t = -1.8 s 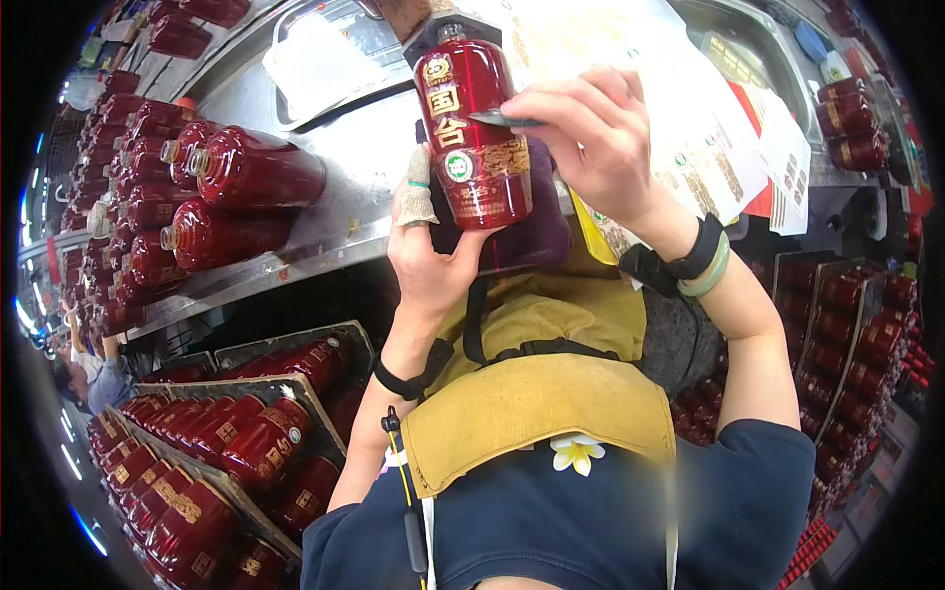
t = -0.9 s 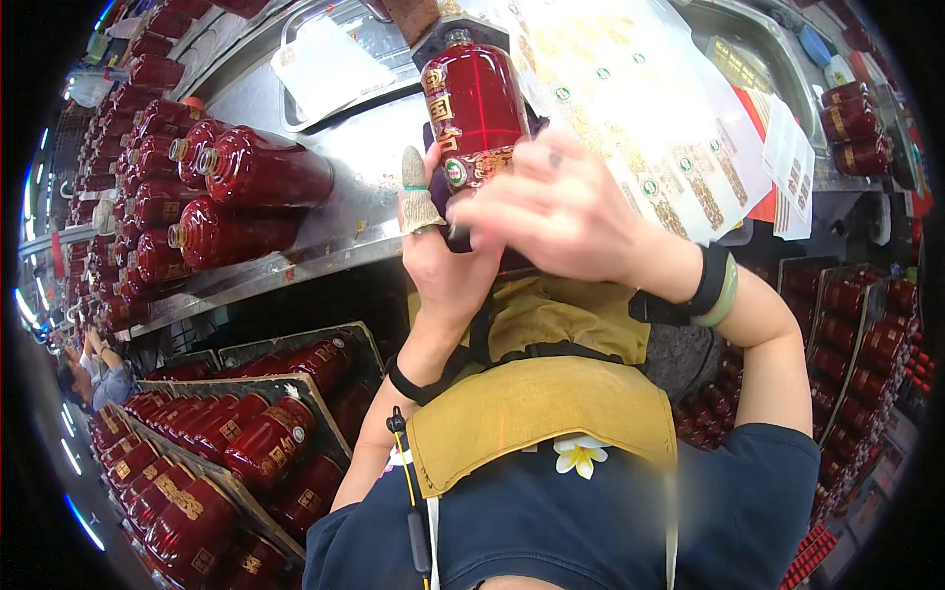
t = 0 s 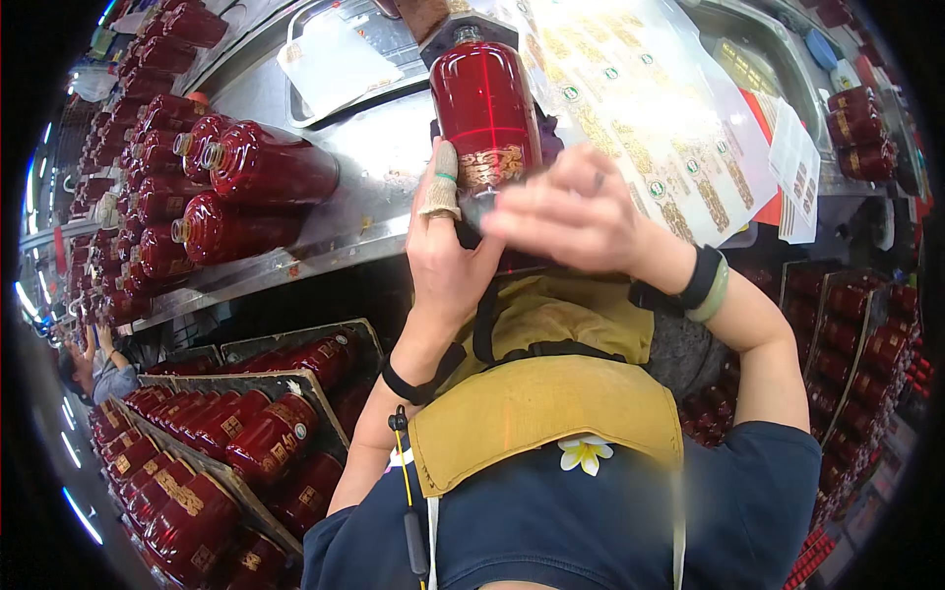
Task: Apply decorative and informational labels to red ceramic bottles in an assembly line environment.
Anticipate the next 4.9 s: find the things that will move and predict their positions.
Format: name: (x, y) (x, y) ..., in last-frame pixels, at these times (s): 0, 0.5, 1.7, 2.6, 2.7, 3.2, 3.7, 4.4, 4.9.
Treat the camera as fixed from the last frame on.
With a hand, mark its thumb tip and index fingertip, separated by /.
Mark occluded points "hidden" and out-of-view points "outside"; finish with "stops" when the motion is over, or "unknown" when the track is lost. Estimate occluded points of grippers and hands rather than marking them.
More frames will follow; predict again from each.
dark flat scraper card: (480, 208) (529, 89) (487, 254) (487, 212) (503, 173) (519, 78) (538, 219) (561, 183) (522, 157)
left hand: (504, 216)/(447, 147) (514, 214)/(513, 147) (503, 219)/(437, 146) (509, 216)/(438, 148) (507, 216)/(449, 156) (508, 221)/(459, 149) (490, 223)/(447, 152) (471, 182)/(447, 131) (498, 225)/(445, 133)
right hand: (521, 205)/(502, 199) (546, 104)/(538, 86) (537, 230)/(514, 224) (524, 194)/(508, 184) (530, 178)/(514, 162) (531, 91)/(526, 67) (564, 221)/(548, 221) (582, 191)/(567, 183) (546, 208)/(522, 195)

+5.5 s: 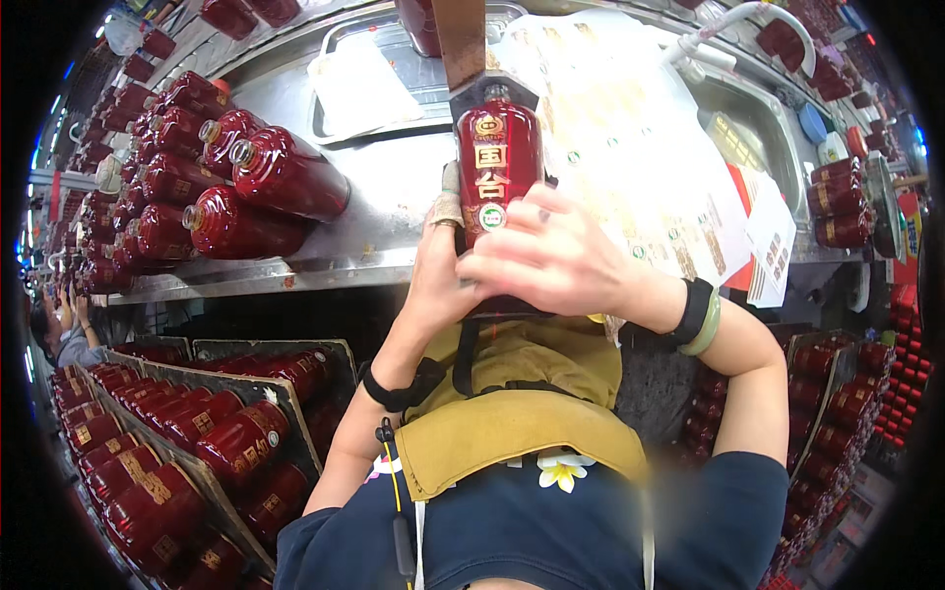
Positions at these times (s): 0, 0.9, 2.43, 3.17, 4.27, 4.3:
dark flat scraper card: (558, 221) (595, 238) (570, 167) stops
left hand: (507, 257)/(470, 176) (392, 114)/(397, 110) (465, 142)/(460, 124) (492, 152)/(468, 118) stops
right hand: (500, 250)/(483, 237) (534, 248)/(555, 201) (522, 153)/(534, 117) (520, 162)/(533, 126) stops

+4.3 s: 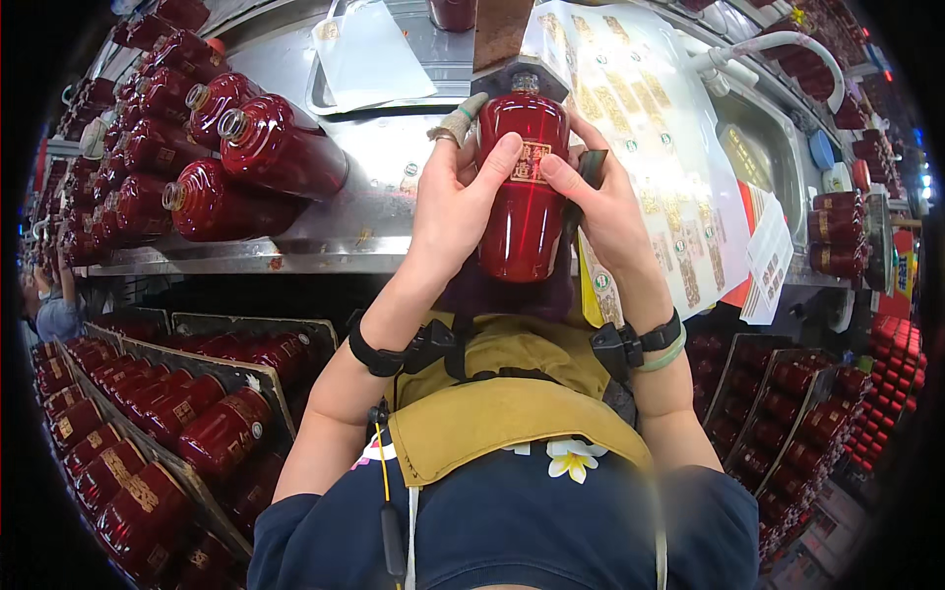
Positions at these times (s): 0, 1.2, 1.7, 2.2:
dark flat scraper card: (589, 171) (560, 232) (616, 182) (589, 172)
left hand: (516, 139)/(487, 105) (520, 154)/(481, 98) (461, 114)/(463, 90) (513, 138)/(481, 94)
right hand: (541, 160)/(553, 114) (553, 208)/(564, 190) (620, 158)/(610, 140) (543, 162)/(558, 163)

